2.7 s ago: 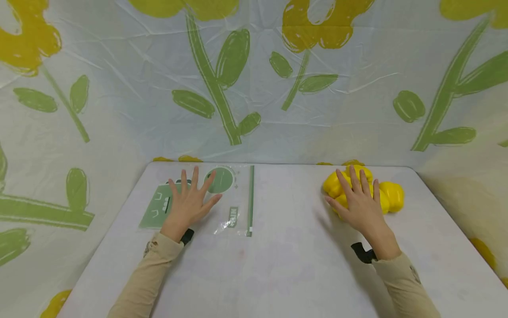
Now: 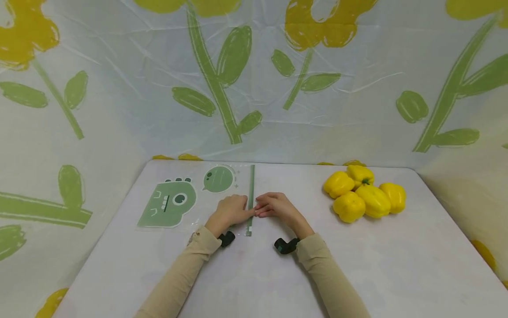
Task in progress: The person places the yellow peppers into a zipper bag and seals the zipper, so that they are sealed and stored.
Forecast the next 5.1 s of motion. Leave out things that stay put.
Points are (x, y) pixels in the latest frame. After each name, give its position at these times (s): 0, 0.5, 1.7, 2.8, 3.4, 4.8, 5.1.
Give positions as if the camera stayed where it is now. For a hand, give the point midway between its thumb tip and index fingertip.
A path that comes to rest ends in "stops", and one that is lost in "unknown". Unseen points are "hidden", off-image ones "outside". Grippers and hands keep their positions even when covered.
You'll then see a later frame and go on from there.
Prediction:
yellow bell pepper: (338, 185) (338, 185) (338, 185) (338, 185) (326, 183) (300, 187) (283, 178)
right hand: (259, 201) (257, 202) (255, 203) (321, 167) (333, 179) (298, 186) (282, 179)

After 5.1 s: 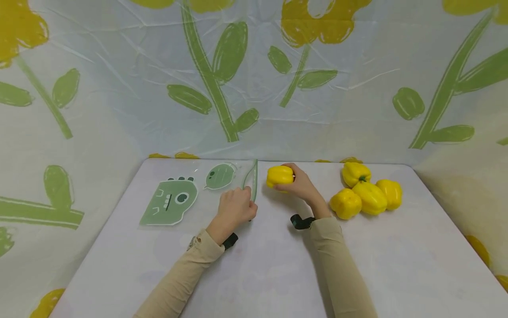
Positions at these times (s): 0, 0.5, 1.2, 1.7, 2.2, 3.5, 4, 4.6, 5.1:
yellow bell pepper: (280, 177) (257, 180) (252, 179) (248, 182) (247, 182) (239, 179) (241, 180) (236, 180) (234, 180)
right hand: (279, 177) (257, 181) (256, 181) (256, 183) (258, 180) (252, 185) (254, 185) (252, 185) (286, 174)

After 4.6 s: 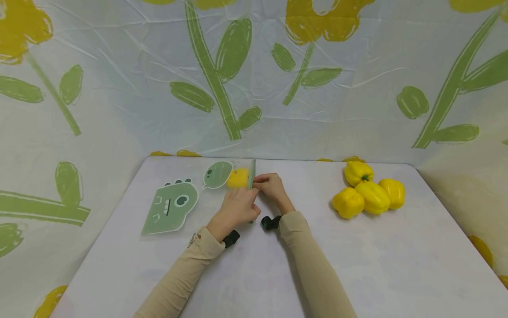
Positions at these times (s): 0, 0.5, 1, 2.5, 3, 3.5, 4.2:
yellow bell pepper: (348, 202) (348, 202) (348, 202) (328, 162) (283, 169) (260, 189) (256, 183)
right hand: (254, 183) (289, 173) (350, 189) (329, 160) (282, 168) (257, 191) (258, 182)

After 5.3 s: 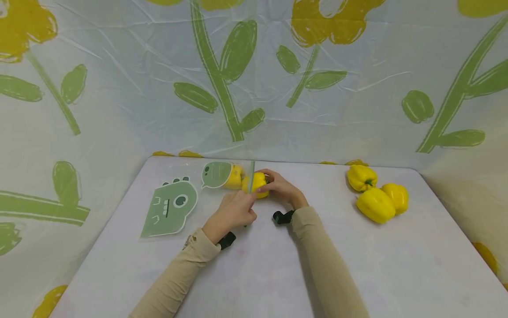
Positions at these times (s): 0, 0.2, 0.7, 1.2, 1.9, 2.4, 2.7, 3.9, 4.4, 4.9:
yellow bell pepper: (255, 185) (254, 184) (250, 182) (249, 181) (246, 179) (241, 176) stops
right hand: (257, 182) (255, 181) (254, 176) (253, 177) (253, 181) (253, 177) (252, 179) (307, 169) (369, 189) (369, 198)

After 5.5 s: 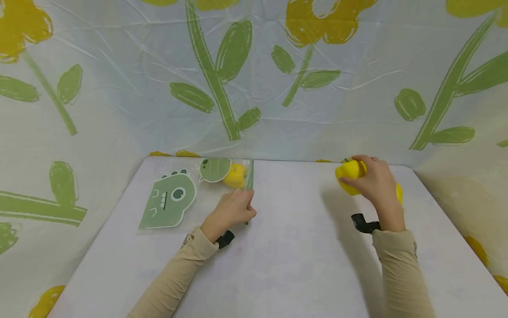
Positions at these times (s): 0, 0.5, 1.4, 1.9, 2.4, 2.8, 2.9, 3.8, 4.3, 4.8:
yellow bell pepper: (352, 177) (319, 150) (260, 187) (245, 187) (238, 186) (238, 187) (238, 187) (234, 188) (228, 188) (221, 189)
right hand: (350, 169) (323, 144) (263, 186) (253, 189) (252, 192) (252, 193) (252, 193) (255, 192) (251, 193) (250, 199)

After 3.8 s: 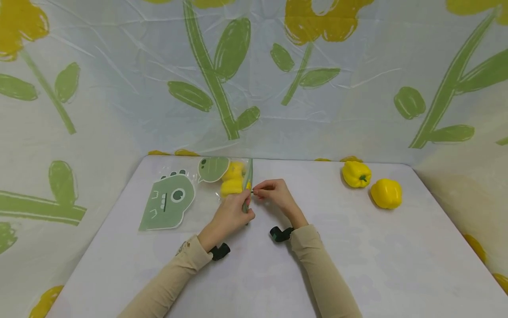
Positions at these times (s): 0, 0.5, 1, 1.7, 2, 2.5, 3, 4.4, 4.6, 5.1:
yellow bell pepper: (233, 187) (227, 188) (219, 190) stops
yellow bell pepper: (356, 174) (356, 174) (356, 174) (356, 174) (356, 174) (356, 174) (353, 173) (271, 181) (261, 190) (247, 192)
right hand: (255, 192) (250, 193) (249, 198) (255, 188) (291, 166) (363, 160) (359, 171) (279, 177) (267, 187) (253, 190)

